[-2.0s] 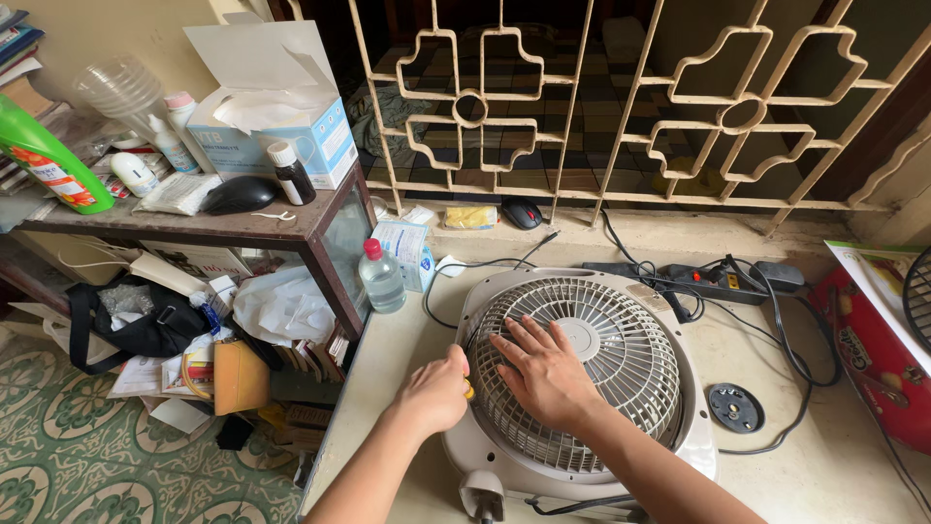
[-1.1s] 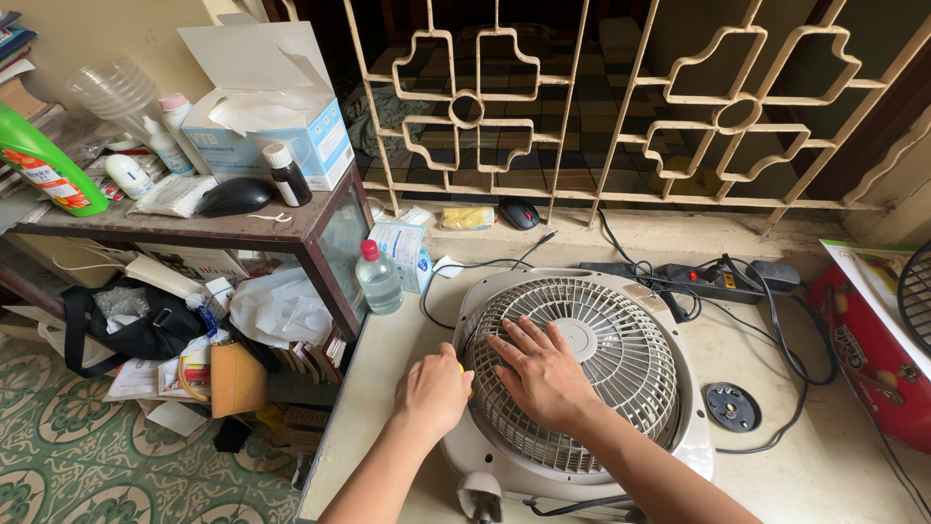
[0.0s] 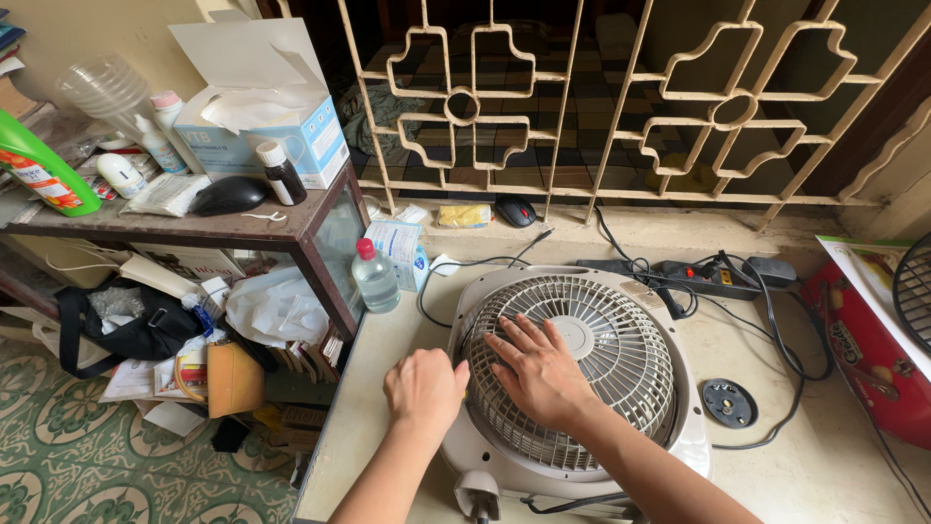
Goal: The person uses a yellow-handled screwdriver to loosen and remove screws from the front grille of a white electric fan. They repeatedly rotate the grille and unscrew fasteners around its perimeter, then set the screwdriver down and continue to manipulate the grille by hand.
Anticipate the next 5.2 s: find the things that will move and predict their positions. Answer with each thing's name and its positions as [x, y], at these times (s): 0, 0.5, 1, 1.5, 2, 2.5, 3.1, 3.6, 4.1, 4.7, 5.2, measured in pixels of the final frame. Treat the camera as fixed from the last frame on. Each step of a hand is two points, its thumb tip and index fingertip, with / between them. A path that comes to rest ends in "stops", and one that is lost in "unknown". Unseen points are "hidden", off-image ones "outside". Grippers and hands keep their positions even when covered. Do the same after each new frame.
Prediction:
yellow-handled screwdriver: [463, 389] [463, 387] [462, 385] [461, 386] [462, 378] [462, 371] [456, 373] [461, 374] [463, 372] [463, 371] hidden
left hand: [465, 364]/[442, 377] [475, 372]/[448, 358] [453, 389]/[455, 357] [456, 376]/[453, 362] [467, 374]/[454, 364] [471, 368]/[459, 368] [476, 351]/[462, 378] [463, 364]/[465, 376] [470, 355]/[449, 356] [470, 355]/[446, 364] [476, 354]/[448, 369]

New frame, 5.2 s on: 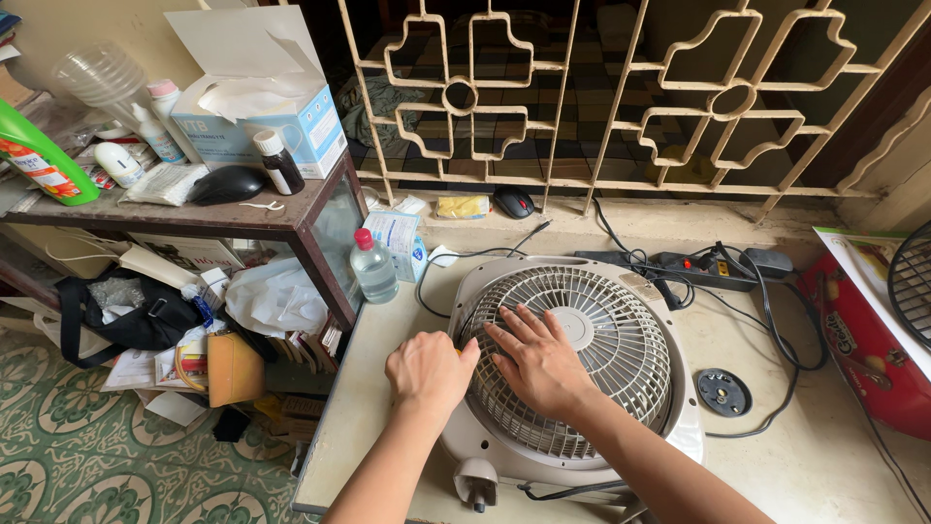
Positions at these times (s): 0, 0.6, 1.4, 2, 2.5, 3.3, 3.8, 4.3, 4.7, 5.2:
yellow-handled screwdriver: hidden hidden [463, 373] [460, 355] [463, 355] [466, 352] [468, 351] [467, 353] [467, 355] hidden
left hand: [473, 342]/[445, 358] [475, 342]/[463, 349] [461, 370]/[451, 358] [472, 357]/[449, 349] [473, 349]/[455, 357] [468, 366]/[451, 343] [477, 357]/[456, 340] [477, 354]/[453, 345] [479, 352]/[457, 354] [474, 351]/[461, 355]

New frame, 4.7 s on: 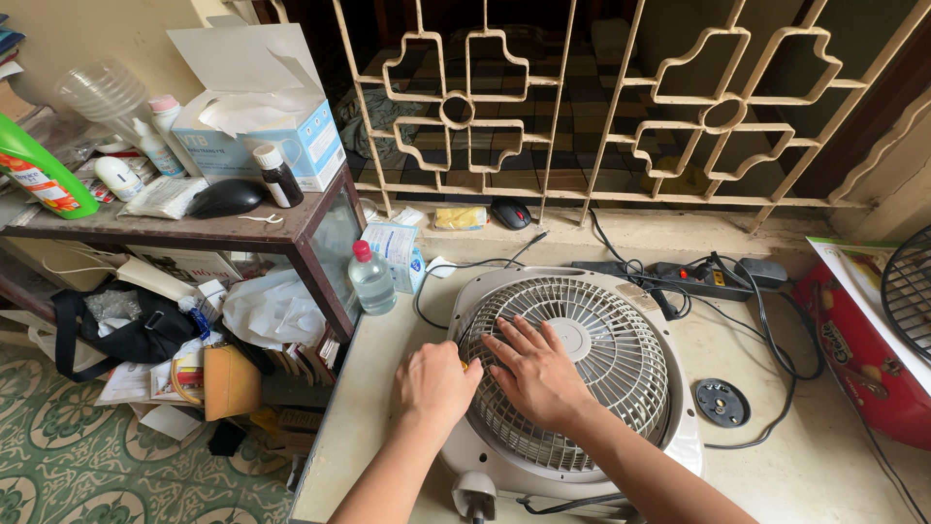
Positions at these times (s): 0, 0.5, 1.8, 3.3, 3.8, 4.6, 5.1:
yellow-handled screwdriver: [465, 367] hidden [460, 363] [449, 359] [438, 360] [427, 354] [416, 370]
left hand: [477, 363]/[455, 366] [472, 363]/[460, 366] [468, 369]/[448, 357] [466, 350]/[437, 368] [415, 344]/[415, 361] [442, 355]/[440, 374] [434, 366]/[430, 392]
right hand: [495, 371]/[487, 333] [495, 373]/[488, 334] [496, 372]/[489, 333] [497, 373]/[489, 333] [497, 371]/[490, 332] [498, 372]/[490, 334] [484, 381]/[472, 348]

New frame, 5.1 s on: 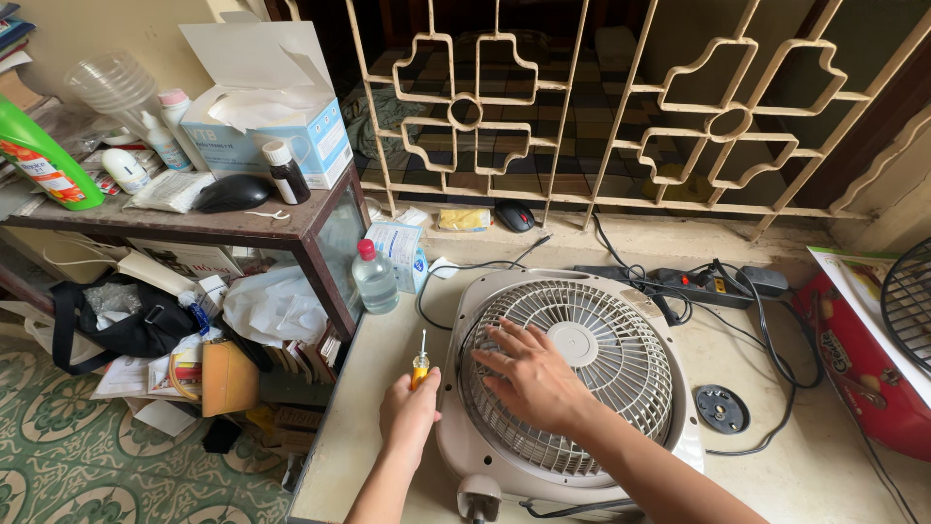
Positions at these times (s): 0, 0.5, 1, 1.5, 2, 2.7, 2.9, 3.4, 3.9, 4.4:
yellow-handled screwdriver: [419, 373] [415, 385] [419, 385] [418, 393] [416, 391] [418, 390] [420, 392] [424, 393] [425, 389] [445, 378]
left hand: [437, 368]/[433, 394] [432, 379]/[431, 399] [434, 382]/[429, 402] [433, 387]/[427, 409] [430, 387]/[428, 412] [431, 386]/[427, 408] [433, 388]/[428, 408] [438, 390]/[432, 411] [441, 386]/[436, 412] [470, 371]/[464, 393]
right hand: [488, 384]/[476, 351] [485, 406]/[471, 389] [484, 415]/[472, 402] [485, 413]/[482, 406] [476, 404]/[478, 399] [476, 400]/[478, 398] [475, 399]/[478, 397] [474, 399]/[476, 399] [469, 394]/[473, 392] [482, 384]/[482, 374]

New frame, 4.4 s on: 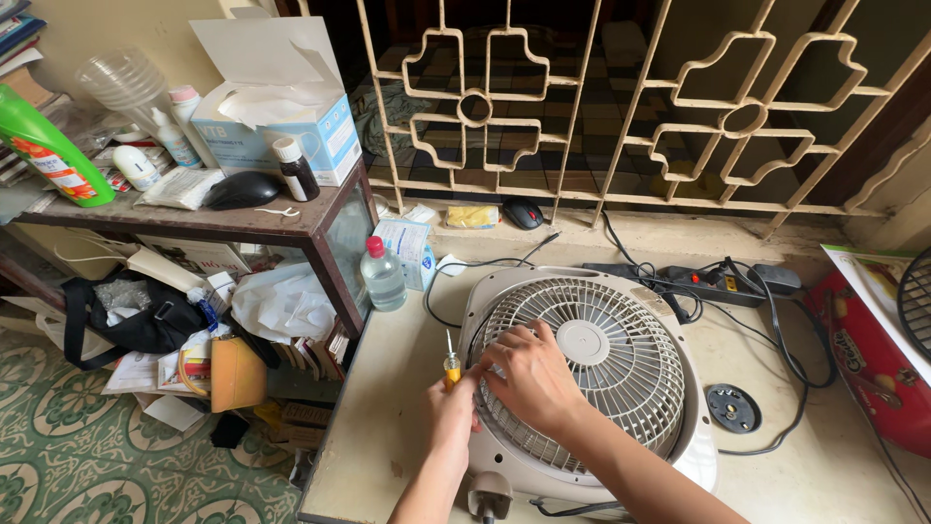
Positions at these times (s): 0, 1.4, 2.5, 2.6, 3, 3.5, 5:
yellow-handled screwdriver: [452, 373] [488, 360] [571, 353] [579, 352] [610, 348] [657, 345] [719, 358]
left hand: [478, 366]/[472, 388] [516, 357]/[510, 378] [577, 337]/[581, 359] [586, 339]/[590, 360] [616, 332]/[620, 356] [665, 334]/[663, 354] [738, 361]/[727, 362]
right hand: [491, 379]/[490, 369] [529, 365]/[520, 349] [631, 339]/[633, 333] [638, 339]/[645, 341] [681, 333]/[687, 334] [739, 342]/[745, 343] [753, 376]/[755, 378]

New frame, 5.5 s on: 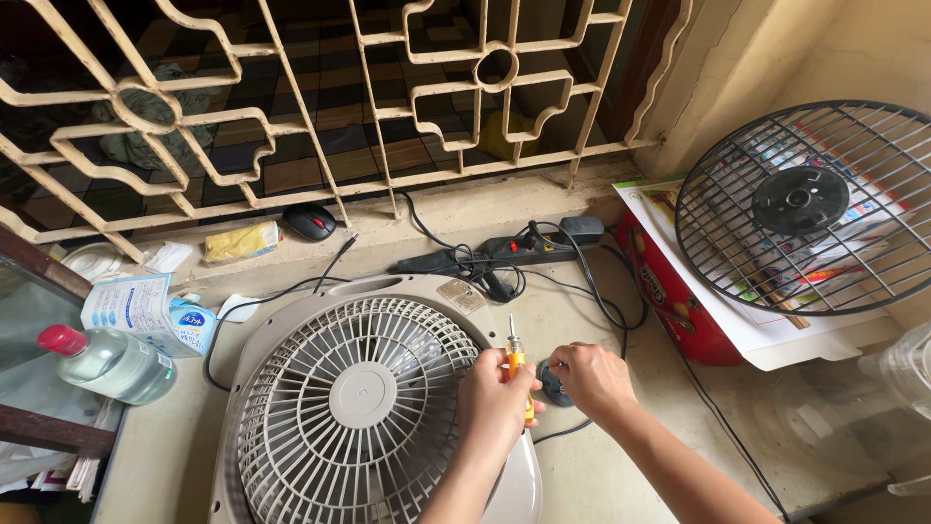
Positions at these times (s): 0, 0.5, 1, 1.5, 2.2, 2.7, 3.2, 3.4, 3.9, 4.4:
yellow-handled screwdriver: [516, 364] [516, 364] [522, 364] [520, 360] [507, 346] [481, 351] [481, 376] [485, 377] [455, 361] [458, 360]
left hand: [533, 365]/[525, 360] [533, 367]/[524, 361] [537, 364]/[530, 363] [535, 363]/[525, 357] [523, 344]/[520, 340] [492, 348]/[463, 331] [456, 371]/[431, 354] [402, 370]/[399, 371] [383, 426]/[334, 391] [353, 437]/[298, 397]
right hand: [556, 369]/[557, 368] [555, 374]/[552, 373] [554, 374]/[552, 376] [555, 376]/[554, 377] [533, 326]/[539, 326] [478, 330]/[474, 362] [466, 345]/[469, 378] [464, 346]/[468, 373] [434, 366]/[456, 383] [432, 374]/[460, 382]

